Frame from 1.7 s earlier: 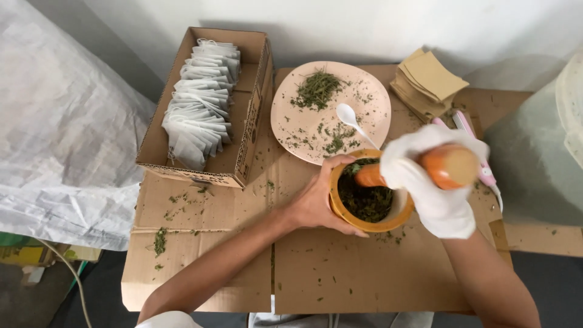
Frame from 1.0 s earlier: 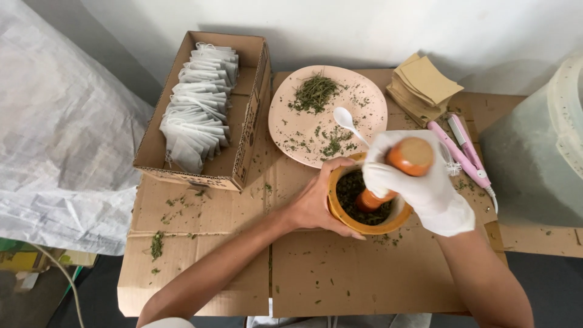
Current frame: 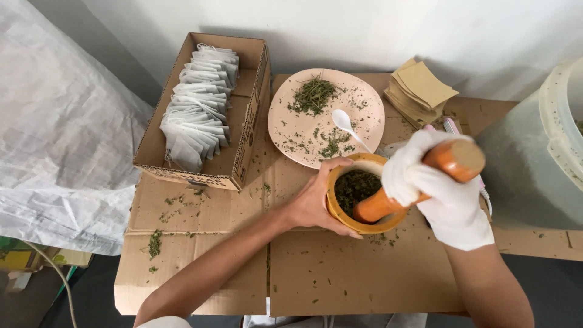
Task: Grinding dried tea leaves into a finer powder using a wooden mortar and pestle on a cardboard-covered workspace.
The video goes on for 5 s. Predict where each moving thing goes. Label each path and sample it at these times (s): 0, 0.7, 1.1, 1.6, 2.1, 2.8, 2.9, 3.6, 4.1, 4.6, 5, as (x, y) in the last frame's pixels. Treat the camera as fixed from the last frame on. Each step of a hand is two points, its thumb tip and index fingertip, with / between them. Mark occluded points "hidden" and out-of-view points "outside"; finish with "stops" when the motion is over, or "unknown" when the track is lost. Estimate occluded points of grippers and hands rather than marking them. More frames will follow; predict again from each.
orange wooden pestle: (417, 183) (395, 172) (384, 173) (422, 166) (385, 167) (399, 161) (397, 155) (413, 161) (392, 159) (394, 157) (409, 170)
right hand: (396, 169)/(407, 181) (362, 163)/(374, 167) (350, 166)/(360, 170) (433, 154)/(427, 159) (355, 164)/(365, 166) (373, 148)/(379, 155) (384, 138)/(385, 146) (410, 131)/(411, 144) (375, 135)/(381, 146) (366, 152)/(374, 156) (395, 164)/(403, 170)

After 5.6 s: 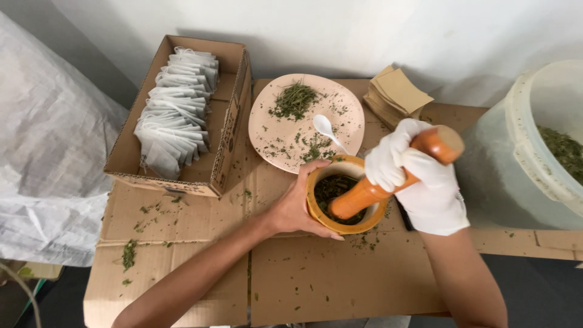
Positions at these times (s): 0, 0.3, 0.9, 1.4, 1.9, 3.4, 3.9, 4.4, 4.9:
orange wooden pestle: (394, 174) (372, 168) (371, 168) (394, 175) (387, 175) (370, 176) (370, 182) (392, 171) (377, 176)
right hand: (393, 157)/(391, 164) (355, 149)/(361, 158) (342, 157)/(353, 163) (382, 153)/(385, 164) (352, 165)/(367, 169) (334, 172)/(349, 176) (352, 174)/(375, 179) (373, 152)/(384, 158) (348, 173)/(357, 176)

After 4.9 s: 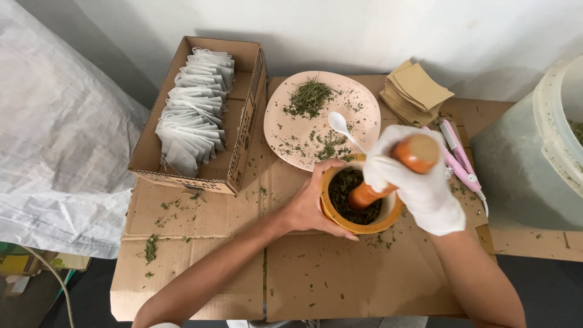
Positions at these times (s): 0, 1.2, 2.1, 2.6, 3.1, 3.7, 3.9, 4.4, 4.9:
orange wooden pestle: (394, 173) (418, 173) (385, 170) (383, 170) (374, 174) (379, 171) (390, 170) (383, 168) (382, 164)
right hand: (364, 170)/(373, 173) (386, 166)/(394, 176) (361, 153)/(369, 162) (358, 154)/(365, 162) (344, 169)/(356, 171) (346, 161)/(359, 166) (378, 151)/(381, 158) (360, 144)/(369, 151) (353, 154)/(363, 161)

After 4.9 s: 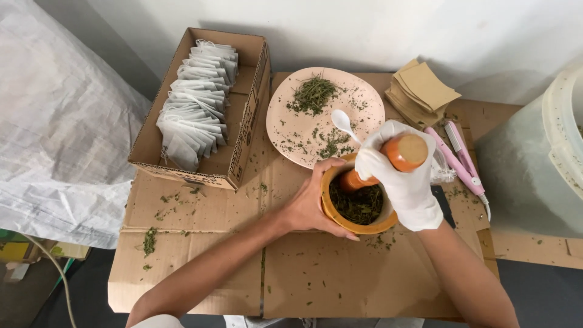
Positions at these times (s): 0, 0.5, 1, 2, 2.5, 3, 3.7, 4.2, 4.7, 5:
orange wooden pestle: (384, 165) (393, 172) (390, 168) (399, 172) (403, 174) (399, 177) (387, 178) (407, 186) (401, 173) (393, 170)
right hand: (355, 154)/(365, 161) (357, 157)/(371, 166) (365, 153)/(372, 160) (377, 160)/(385, 166) (378, 164)/(385, 168) (371, 177)/(377, 173) (388, 166)/(386, 168) (389, 181)/(395, 183) (366, 166)/(386, 167) (365, 156)/(375, 163)

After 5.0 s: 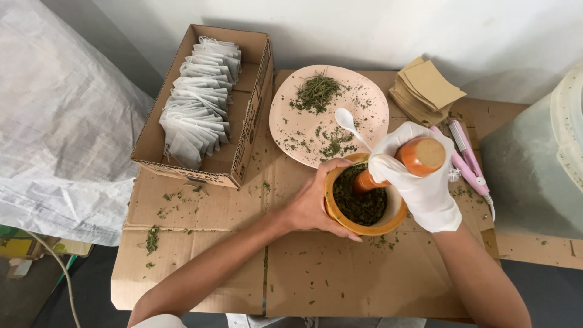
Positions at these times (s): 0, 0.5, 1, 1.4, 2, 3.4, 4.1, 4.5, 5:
orange wooden pestle: (399, 168) (390, 167) (403, 166) (424, 167) (388, 171) (447, 175) (420, 160) (394, 163) (391, 166)
right hand: (371, 154)/(381, 160) (367, 148)/(375, 160) (385, 152)/(388, 158) (400, 161)/(408, 161) (361, 160)/(372, 163) (417, 176)/(425, 175) (425, 141)/(421, 149) (386, 137)/(390, 148) (361, 146)/(373, 159)

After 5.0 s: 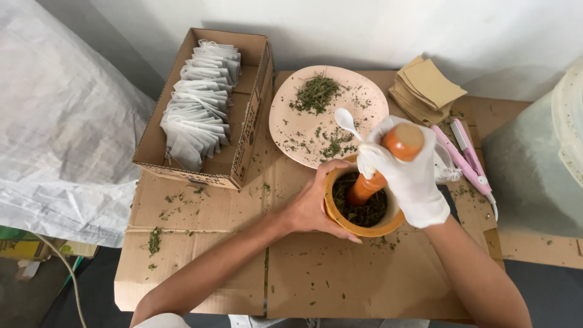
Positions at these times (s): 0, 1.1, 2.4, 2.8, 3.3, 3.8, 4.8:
orange wooden pestle: (385, 166) (395, 173) (392, 180) (410, 175) (383, 168) (380, 170) (408, 182)
right hand: (356, 147)/(368, 159) (369, 164)/(378, 169) (349, 159)/(367, 168) (380, 167)/(394, 171) (343, 163)/(362, 172) (343, 159)/(357, 170) (344, 182)/(361, 189)

